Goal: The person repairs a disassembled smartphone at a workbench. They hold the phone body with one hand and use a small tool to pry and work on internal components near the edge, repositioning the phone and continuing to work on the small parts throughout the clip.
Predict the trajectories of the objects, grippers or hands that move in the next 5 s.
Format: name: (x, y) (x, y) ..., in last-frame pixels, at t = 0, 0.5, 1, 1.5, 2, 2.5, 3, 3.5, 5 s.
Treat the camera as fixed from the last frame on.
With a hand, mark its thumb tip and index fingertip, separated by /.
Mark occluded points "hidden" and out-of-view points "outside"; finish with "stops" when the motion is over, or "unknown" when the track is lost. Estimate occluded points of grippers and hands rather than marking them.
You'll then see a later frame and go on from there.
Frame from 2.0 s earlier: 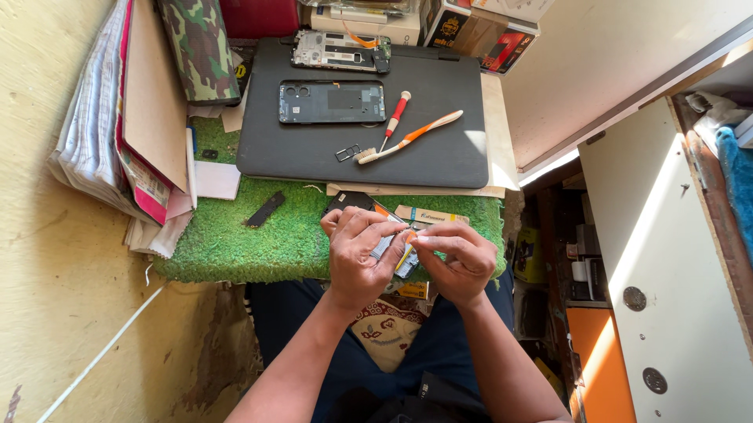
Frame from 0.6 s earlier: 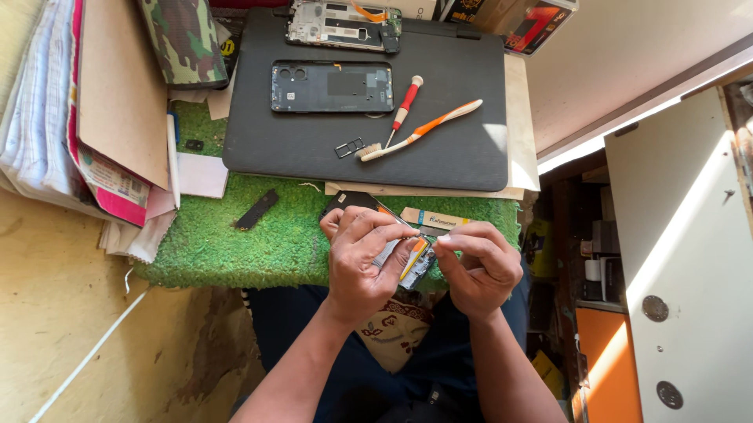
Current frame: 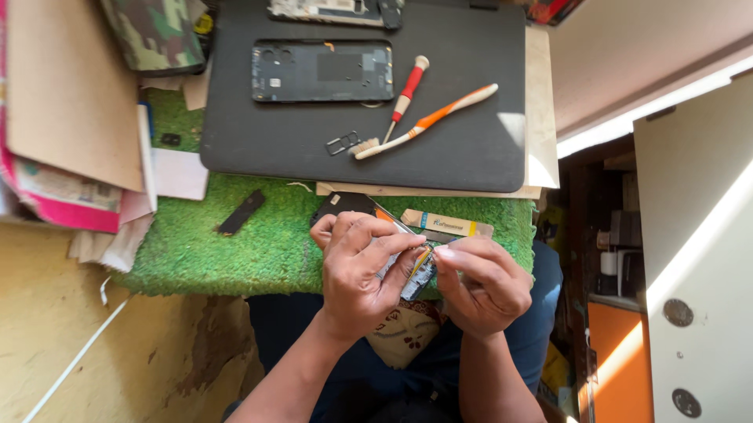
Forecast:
small black circuit board: (426, 249) (431, 258) (434, 261) (436, 262) (436, 261) (431, 261) stops
left hand: (421, 250)/(419, 238) (425, 259)/(425, 245) (420, 261)/(426, 248) (434, 266)/(429, 253) (430, 263)/(428, 249) (426, 260)/(424, 248) (423, 262)/(423, 248) (426, 260)/(424, 249) (428, 266)/(422, 256)
right hand: (436, 255)/(449, 248) (445, 262)/(463, 257) (444, 267)/(466, 263) (453, 268)/(477, 266) (448, 263)/(471, 263) (432, 267)/(456, 263) (429, 271)/(450, 266) (440, 268)/(465, 264) (443, 266)/(461, 264)

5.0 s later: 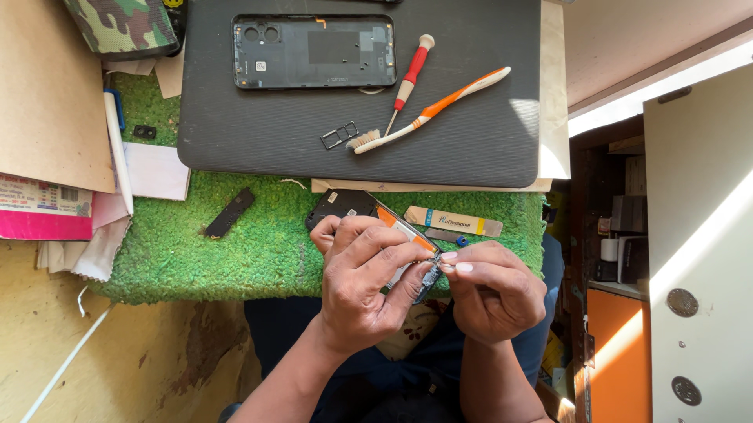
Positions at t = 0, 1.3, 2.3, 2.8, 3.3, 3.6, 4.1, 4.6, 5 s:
small black circuit board: (434, 263) (433, 267) (431, 267) (431, 266) (432, 258) (432, 259) (427, 245) stops
metal SIM ejector pin: (441, 264) (442, 262) (441, 267) (459, 261) (478, 256) (480, 258) hidden hidden hidden
left hand: (432, 265)/(426, 256) (434, 273)/(427, 262) (425, 274)/(417, 265) (424, 272)/(418, 266) (431, 269)/(426, 258) (428, 269)/(426, 258) (427, 253)/(421, 243) stops
right hand: (447, 264)/(466, 263) (449, 260)/(471, 261) (443, 267)/(468, 265) (443, 262)/(464, 264) (476, 257)/(503, 254) (475, 255)/(498, 264) (451, 249)/(482, 240) (445, 245)/(481, 242) (445, 240)/(463, 254)

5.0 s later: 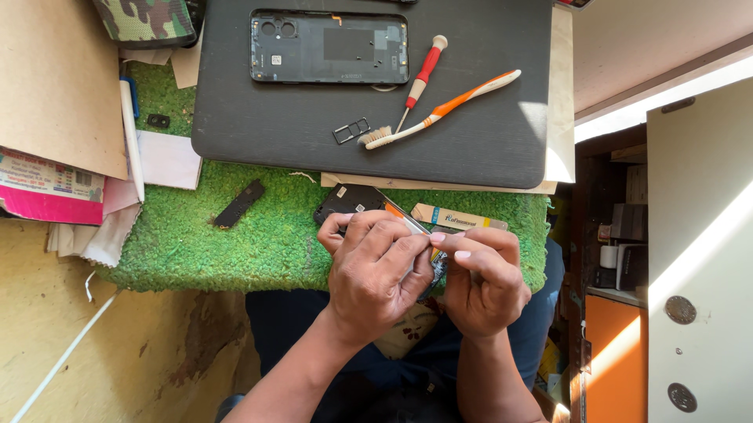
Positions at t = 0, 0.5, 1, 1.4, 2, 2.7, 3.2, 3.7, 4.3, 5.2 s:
left hand: (432, 250)/(427, 241) (434, 249)/(428, 239) (427, 248)/(436, 224) (422, 249)/(435, 225) (420, 248)/(434, 228) (418, 238)/(423, 216) (429, 249)/(418, 229) (436, 261)/(429, 237) (437, 259)/(428, 236) (434, 254)/(425, 233)
right hand: (449, 240)/(467, 253) (445, 241)/(478, 258) (457, 241)/(486, 255) (449, 239)/(481, 260) (471, 237)/(504, 247) (464, 218)/(471, 214) (437, 240)/(456, 228) (448, 247)/(463, 236) stops

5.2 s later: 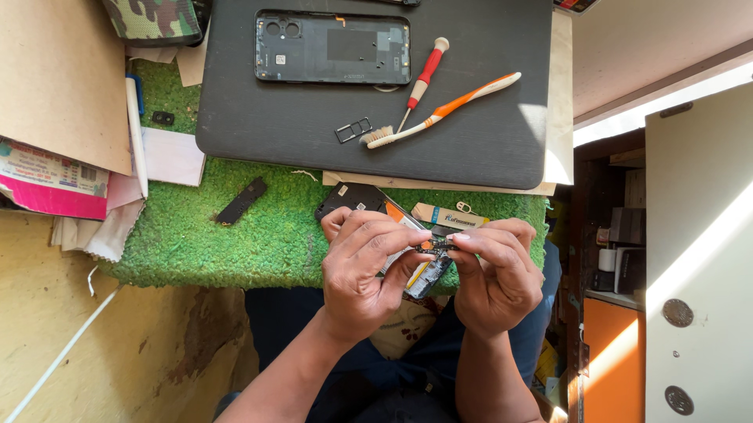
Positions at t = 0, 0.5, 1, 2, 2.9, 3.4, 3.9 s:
left hand: (433, 254)/(425, 233) (433, 252)/(425, 233) (435, 254)/(427, 235) (436, 261)/(427, 239) (435, 260)/(427, 238) (431, 252)/(424, 243) (443, 265)/(434, 248)

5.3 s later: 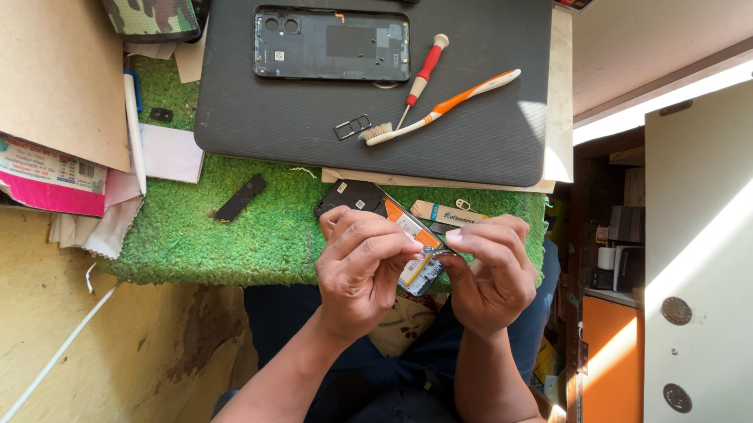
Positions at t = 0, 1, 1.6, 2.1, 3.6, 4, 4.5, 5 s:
small black circuit board: (434, 250) (438, 255) (443, 248) (440, 245) (442, 243) (449, 247) (443, 249) (443, 253)
left hand: (422, 246)/(416, 243) (429, 252)/(421, 246) (459, 277)/(438, 269) (458, 272)/(440, 263) (429, 243)/(416, 240) (459, 276)/(441, 265) stops
right hand: (432, 252)/(456, 236) (444, 247)/(458, 244) (443, 235)/(449, 223) (431, 247)/(442, 219) (453, 244)/(470, 242) (445, 239)/(458, 224) (428, 250)/(442, 228) (425, 253)/(439, 233)

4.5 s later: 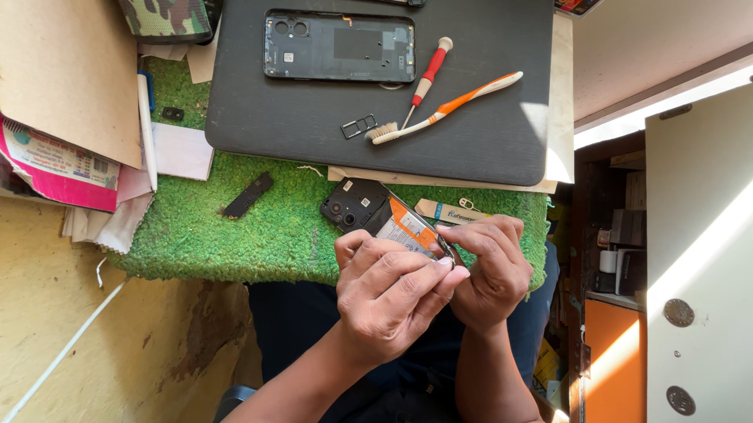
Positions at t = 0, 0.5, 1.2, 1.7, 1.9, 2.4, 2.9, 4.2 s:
small black circuit board: (446, 248) (447, 251) (459, 239) (450, 250) (451, 250) (449, 250) (445, 245) (430, 223)
left hand: (464, 272)/(448, 263) (462, 273)/(449, 266) (455, 268)/(445, 247) (464, 283)/(445, 264) (465, 277)/(446, 260) (462, 271)/(440, 269) (432, 243)/(418, 251) (425, 227)/(421, 214)
right hand: (431, 250)/(445, 227) (429, 252)/(442, 232) (464, 231)/(471, 223) (447, 240)/(449, 224) (449, 241)/(449, 229) (449, 242)/(454, 231) (457, 240)/(461, 239) (460, 207)/(456, 193)

